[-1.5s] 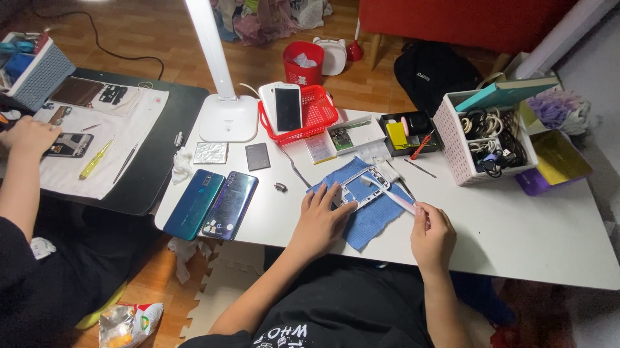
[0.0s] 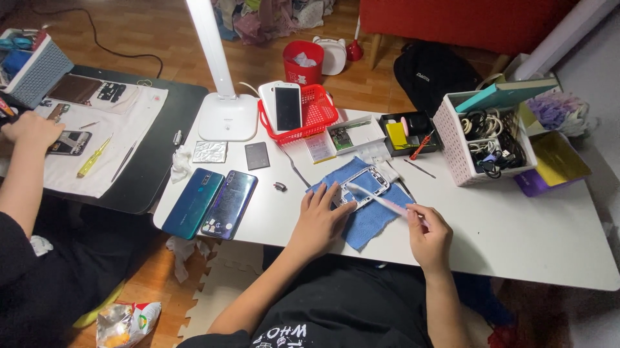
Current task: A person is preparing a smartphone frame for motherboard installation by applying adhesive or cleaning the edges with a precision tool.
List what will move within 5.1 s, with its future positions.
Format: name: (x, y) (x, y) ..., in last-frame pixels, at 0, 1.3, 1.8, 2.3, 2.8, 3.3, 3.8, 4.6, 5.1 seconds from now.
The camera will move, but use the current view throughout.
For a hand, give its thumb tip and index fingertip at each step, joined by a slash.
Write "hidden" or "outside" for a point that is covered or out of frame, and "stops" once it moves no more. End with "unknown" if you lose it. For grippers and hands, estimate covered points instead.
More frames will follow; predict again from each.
right hand: (412, 210)/(408, 207) (394, 215)/(395, 209) stops

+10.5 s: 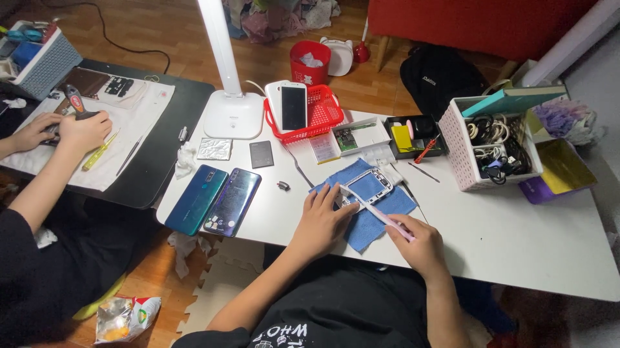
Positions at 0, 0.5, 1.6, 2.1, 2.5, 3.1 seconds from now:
pink and white toothbrush: (379, 214) (382, 212) (435, 191) (507, 343) (508, 338) (487, 333)
right hand: (387, 227)/(390, 219) (390, 224)/(393, 215) (452, 227)/(436, 202) outside (499, 343)/(518, 344) (482, 336)/(499, 340)

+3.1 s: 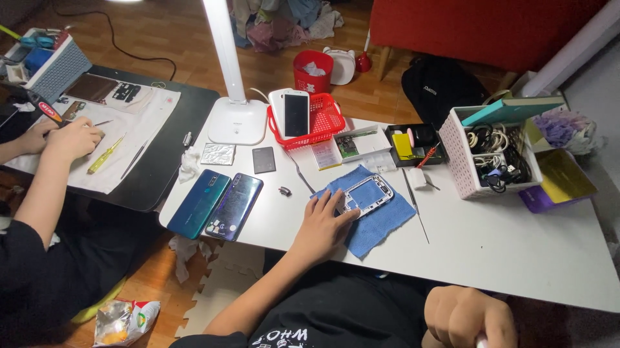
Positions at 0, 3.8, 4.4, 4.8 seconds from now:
pink and white toothbrush: (482, 342) (376, 219) (378, 219) (365, 214)
right hand: (478, 345)/outside (392, 237)/(392, 223) (392, 237)/(393, 224) (392, 239)/(393, 230)

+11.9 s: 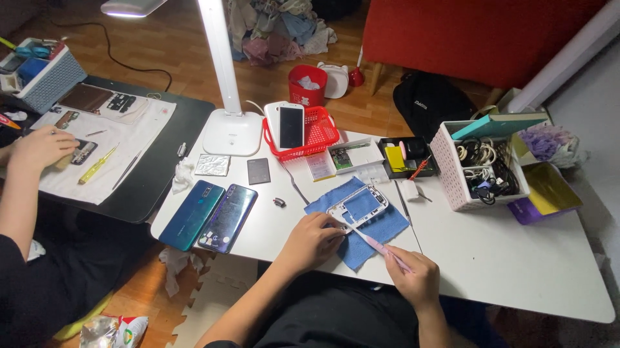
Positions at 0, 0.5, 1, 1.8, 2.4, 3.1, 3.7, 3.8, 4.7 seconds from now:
pink and white toothbrush: (376, 245) (377, 244) (374, 225) (374, 225) (386, 221) stops
right hand: (389, 254)/(387, 246) (386, 255)/(385, 245) (390, 246)/(394, 234) (390, 248)/(394, 235) (393, 246)/(400, 232) stops

